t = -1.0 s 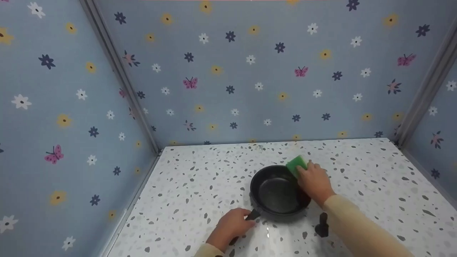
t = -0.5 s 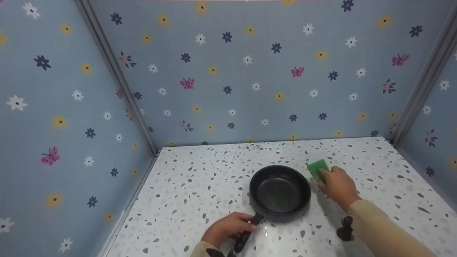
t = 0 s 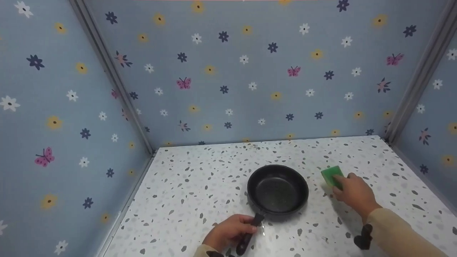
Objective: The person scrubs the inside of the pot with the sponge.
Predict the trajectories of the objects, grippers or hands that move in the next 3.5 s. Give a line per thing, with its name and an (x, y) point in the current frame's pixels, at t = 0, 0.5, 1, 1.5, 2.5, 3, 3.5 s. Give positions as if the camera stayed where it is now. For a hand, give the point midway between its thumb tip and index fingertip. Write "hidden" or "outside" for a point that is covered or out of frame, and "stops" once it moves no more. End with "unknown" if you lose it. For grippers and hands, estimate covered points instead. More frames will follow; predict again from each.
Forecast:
black frying pan: (278, 191) (262, 185) (235, 184) (212, 187) (202, 193) stops
green and yellow sponge: (333, 177) (339, 178) (342, 181) (348, 185) (347, 189) (348, 190) (351, 196)
left hand: (253, 224) (245, 224) (220, 225) (202, 227) (197, 230) (196, 231) (176, 208)
right hand: (327, 180) (333, 180) (338, 181) (344, 185) (342, 188) (341, 187) (340, 167)

